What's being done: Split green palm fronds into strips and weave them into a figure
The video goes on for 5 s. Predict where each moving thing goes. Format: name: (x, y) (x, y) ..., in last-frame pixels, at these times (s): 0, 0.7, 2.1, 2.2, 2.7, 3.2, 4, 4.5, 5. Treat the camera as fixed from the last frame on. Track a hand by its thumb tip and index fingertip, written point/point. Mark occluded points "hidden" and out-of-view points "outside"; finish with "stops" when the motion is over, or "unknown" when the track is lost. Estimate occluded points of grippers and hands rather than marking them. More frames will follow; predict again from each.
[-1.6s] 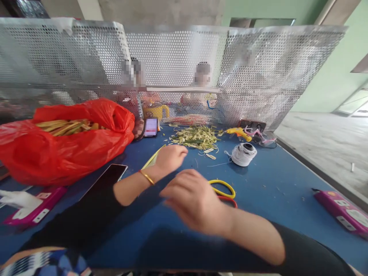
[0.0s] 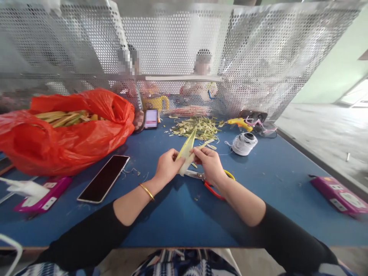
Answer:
broad pale green leaf: (186, 151) (178, 146) (182, 150) (184, 150) (181, 155) (182, 156) (179, 151) (180, 145) (179, 145)
short pale leaf piece: (203, 146) (263, 166) (254, 166) stops
left hand: (182, 158)/(179, 161) (179, 155)/(177, 155) (187, 159)/(183, 162) (188, 159)/(184, 162) (178, 162)/(178, 147) (186, 161)/(180, 156) (180, 154)/(175, 152) (191, 167)/(188, 163) (185, 168)/(186, 163)
right hand: (192, 147)/(193, 153) (256, 127)/(256, 133) (186, 159)/(189, 165) (189, 156)/(191, 161) (189, 161)/(197, 170) (189, 161)/(198, 169) (186, 160)/(188, 165) (191, 163)/(194, 170) (191, 159)/(191, 168)

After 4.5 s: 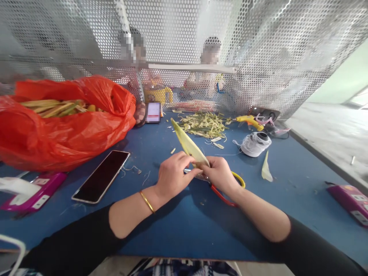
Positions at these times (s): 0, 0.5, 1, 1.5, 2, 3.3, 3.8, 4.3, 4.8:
red and yellow handled scissors: (217, 186) (217, 186) (217, 186) (217, 186) (217, 186) (207, 176) (214, 172) stops
broad pale green leaf: (190, 146) (190, 146) (202, 139) (206, 135) (204, 155) (174, 139) (175, 139) (181, 145) (182, 145)
thin pale leaf sliver: hidden hidden (187, 140) (164, 125) (189, 139) hidden hidden hidden hidden
left hand: (198, 169)/(194, 165) (191, 169)/(192, 164) (178, 144)/(178, 146) (164, 125)/(163, 125) (206, 154)/(201, 157) (169, 134)/(165, 140) (170, 135)/(166, 142) (178, 141)/(174, 149) (179, 141)/(174, 151)
right hand: (198, 165)/(201, 172) (198, 160)/(198, 170) (208, 152)/(207, 157) (216, 144)/(216, 151) (208, 153)/(212, 160) (215, 183)/(203, 169) (205, 181)/(205, 170) (203, 177)/(204, 172) (203, 180)/(206, 176)

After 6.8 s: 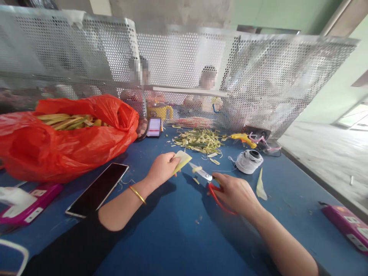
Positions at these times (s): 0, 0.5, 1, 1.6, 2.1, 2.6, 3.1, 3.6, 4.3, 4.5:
red and yellow handled scissors: (213, 184) (203, 195) stops
broad pale green leaf: (180, 161) (180, 168) (177, 181) (184, 167) (186, 161) (191, 168) (188, 183) (185, 187) (187, 192) (188, 193)
left hand: (180, 159)/(179, 167) (187, 154)/(185, 156) (184, 161)/(184, 162) (193, 166)/(191, 164) (186, 164)/(186, 169) (197, 174)/(199, 179) (192, 163)/(189, 162) (191, 164)/(191, 163) (189, 166)/(188, 168) (190, 166)/(188, 169)
right hand: (211, 188)/(211, 180) (195, 165)/(201, 164) (185, 162)/(191, 165) (193, 155)/(198, 159) (196, 154)/(198, 141) (193, 162)/(194, 161) (178, 168)/(184, 168) (188, 166)/(193, 163) (186, 166)/(190, 167) (187, 166)/(192, 169)

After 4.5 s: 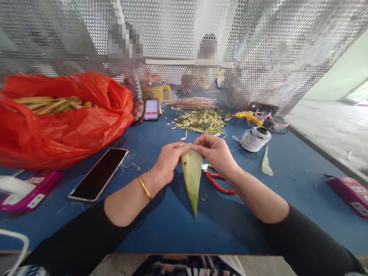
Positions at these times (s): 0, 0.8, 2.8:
broad pale green leaf: (192, 173) (191, 173) (177, 167)
left hand: (193, 146)/(191, 150) (191, 145)/(190, 149) (175, 140)/(173, 146)
right hand: (190, 145)/(195, 149) (189, 145)/(195, 146) (245, 119)/(235, 125)

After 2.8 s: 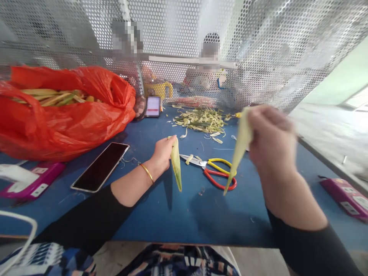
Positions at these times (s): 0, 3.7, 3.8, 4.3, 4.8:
red and yellow handled scissors: (210, 168) (185, 149) (193, 143) (172, 172) (200, 154)
broad pale green leaf: (177, 163) (114, 127) (114, 127) (117, 128) (122, 131)
long tapered green leaf strip: (240, 146) (188, 193) stops
thin pale leaf sliver: (185, 134) (169, 137) hidden hidden hidden
left hand: (176, 137)/(173, 143) (105, 92)/(104, 104) (106, 93)/(105, 105) (111, 98)/(111, 106) unknown
right hand: (244, 117)/(235, 123) (191, 153)/(186, 146) (198, 147)/(196, 141) (183, 173)/(175, 167) (203, 157)/(197, 150)

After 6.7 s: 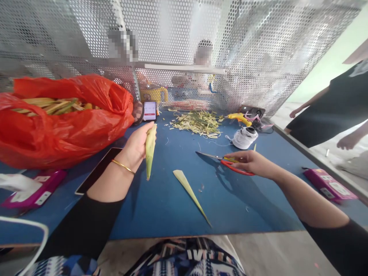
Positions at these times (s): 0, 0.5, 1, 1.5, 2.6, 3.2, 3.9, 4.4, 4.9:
red and yellow handled scissors: (225, 161) (209, 143) (218, 152) (219, 155) (168, 151) (196, 134) (202, 149) (218, 149) (218, 149)
broad pale green leaf: (150, 150) (149, 150) (151, 151) (153, 152) hidden (152, 151) (171, 159) (184, 172) (193, 169)
right hand: (228, 165)/(223, 158) (211, 146)/(209, 141) (220, 155)/(216, 150) (221, 159)/(217, 152) (171, 153)/(168, 150) (196, 136)/(193, 135) (204, 151)/(200, 146) (183, 153)/(185, 150) (194, 152)/(196, 148)

